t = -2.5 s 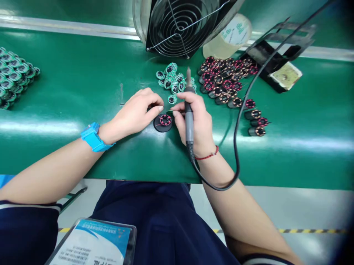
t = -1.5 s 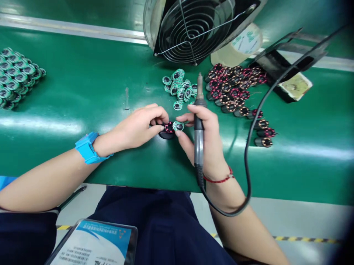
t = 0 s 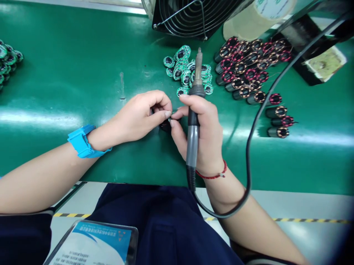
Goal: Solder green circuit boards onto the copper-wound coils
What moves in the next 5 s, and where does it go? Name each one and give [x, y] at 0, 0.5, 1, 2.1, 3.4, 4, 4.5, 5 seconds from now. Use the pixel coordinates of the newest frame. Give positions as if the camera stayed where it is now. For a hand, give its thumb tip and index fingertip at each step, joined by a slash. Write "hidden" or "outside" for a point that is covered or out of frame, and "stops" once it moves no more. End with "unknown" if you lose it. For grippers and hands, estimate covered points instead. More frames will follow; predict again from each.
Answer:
soldering iron: [194, 118] [213, 133] [241, 155] [242, 154] [198, 125] [207, 133] [201, 132] [251, 141]
left hand: [165, 113]/[168, 117] [164, 113]/[165, 116] [166, 113]/[165, 116] [163, 112]/[164, 115] [161, 123]/[163, 125] [171, 120]/[170, 124] [163, 114]/[164, 119] [160, 114]/[163, 120]

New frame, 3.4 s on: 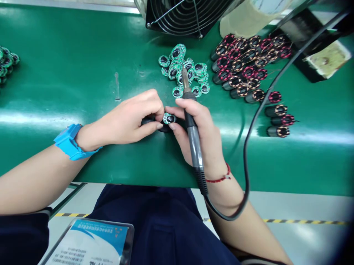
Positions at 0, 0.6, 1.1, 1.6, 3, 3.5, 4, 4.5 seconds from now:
soldering iron: [191, 125] [200, 133] [194, 132] [243, 140] [236, 133] [187, 124] [188, 123] [195, 130]
left hand: [156, 123]/[158, 125] [166, 120]/[165, 124] [157, 114]/[159, 119] [155, 114]/[158, 120] [154, 114]/[157, 120] [155, 114]/[156, 120] [156, 122]/[157, 125] [163, 120]/[165, 125]
right hand: [172, 124]/[172, 100] [176, 129]/[180, 105] [175, 128]/[174, 105] [204, 140]/[209, 108] [188, 137]/[184, 109] [170, 126]/[166, 103] [165, 129]/[168, 104] [172, 132]/[175, 105]

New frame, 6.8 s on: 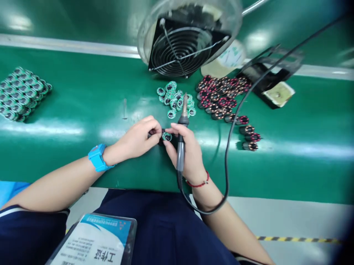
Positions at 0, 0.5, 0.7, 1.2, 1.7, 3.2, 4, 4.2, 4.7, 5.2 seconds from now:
soldering iron: [181, 138] [190, 139] [185, 141] [202, 148] [229, 180] hidden [265, 147] [217, 143] [198, 145] [190, 165]
copper-wound coil: [166, 139] [170, 138] [166, 137] [175, 145] [184, 169] hidden [91, 93] stops
round green circuit board: [167, 136] [173, 137] [169, 137] [184, 150] [200, 181] hidden hidden [88, 89] stops
copper-wound coil: [250, 146] [250, 146] [250, 146] [250, 146] [250, 146] hidden [239, 143] [199, 144] [182, 143] [169, 160]
left hand: [158, 136]/[160, 136] [166, 138]/[167, 135] [162, 138]/[162, 136] [167, 148]/[169, 141] [198, 169]/[195, 158] [101, 91]/[101, 87] [104, 98]/[106, 91] [149, 131]/[150, 128] [174, 151]/[170, 147] [151, 136]/[145, 150]
right hand: [165, 141]/[171, 124] [170, 141]/[179, 128] [167, 141]/[175, 129] [177, 153]/[187, 140] [191, 180]/[216, 178] unknown

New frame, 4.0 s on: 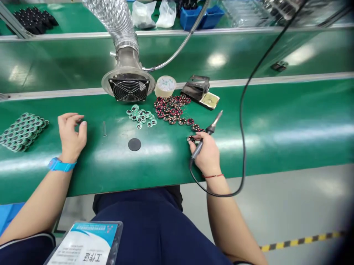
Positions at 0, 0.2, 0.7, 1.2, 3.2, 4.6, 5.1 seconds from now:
soldering iron: [204, 138] [172, 141] [154, 144] [141, 154] [154, 142] [155, 139] [141, 141]
copper-wound coil: [191, 139] [163, 145] [146, 145] [132, 156] [135, 144] [135, 145] [131, 145]
round green circuit board: hidden hidden hidden hidden hidden [143, 141] [130, 145]
left hand: [87, 124]/[88, 119] [120, 140]/[122, 138] [140, 151]/[137, 149] [116, 141]/[115, 152] [127, 125]/[126, 127] [134, 146]/[137, 142] [126, 144]/[129, 142]
right hand: [188, 142]/[191, 134] [164, 148]/[162, 140] [144, 151]/[142, 139] [130, 162]/[125, 151] [142, 144]/[143, 133] [144, 147]/[145, 131] [133, 150]/[129, 135]

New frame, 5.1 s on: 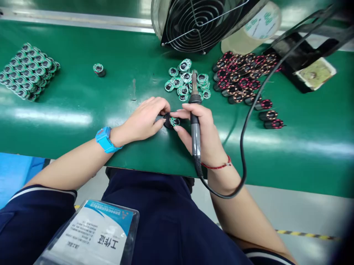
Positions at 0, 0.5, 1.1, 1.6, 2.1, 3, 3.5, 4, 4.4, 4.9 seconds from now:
soldering iron: [195, 119] [195, 118] [196, 118] [193, 120] [224, 139] [226, 149] [206, 132] [190, 125] [194, 128] [196, 131]
left hand: [161, 119]/[166, 117] [167, 117]/[169, 120] [173, 119]/[173, 121] [171, 116]/[172, 119] [168, 117]/[169, 120] [167, 116]/[168, 119] [167, 116]/[168, 118] [164, 121]/[167, 123] [171, 121]/[171, 123] [169, 118]/[169, 122]
right hand: [174, 129]/[181, 106] [175, 127]/[180, 104] [178, 121]/[184, 102] [177, 120]/[179, 106] [205, 130]/[218, 115] [207, 141]/[206, 135] [190, 126]/[195, 108] [174, 124]/[176, 107] [177, 127]/[183, 108] [182, 127]/[184, 110]

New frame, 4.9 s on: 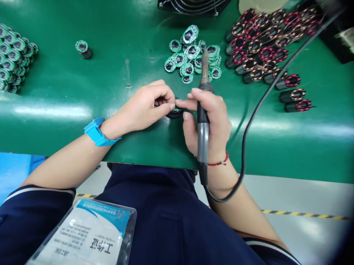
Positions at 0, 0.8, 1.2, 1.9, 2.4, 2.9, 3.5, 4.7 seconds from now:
soldering iron: [203, 118] [253, 134] [249, 134] [251, 135] [247, 135] [211, 109] [194, 108] [243, 117]
left hand: [170, 105]/[170, 110] [164, 105]/[166, 110] [164, 105]/[166, 110] [163, 104]/[165, 110] [163, 104]/[165, 109] [163, 104]/[165, 109] [165, 112]/[165, 112] [163, 107]/[166, 113]
right hand: [186, 114]/[188, 91] [235, 128]/[217, 110] [229, 126]/[210, 114] [235, 127]/[222, 106] [231, 127]/[214, 111] [189, 111]/[191, 80] [171, 115]/[177, 87] [215, 110]/[223, 78]

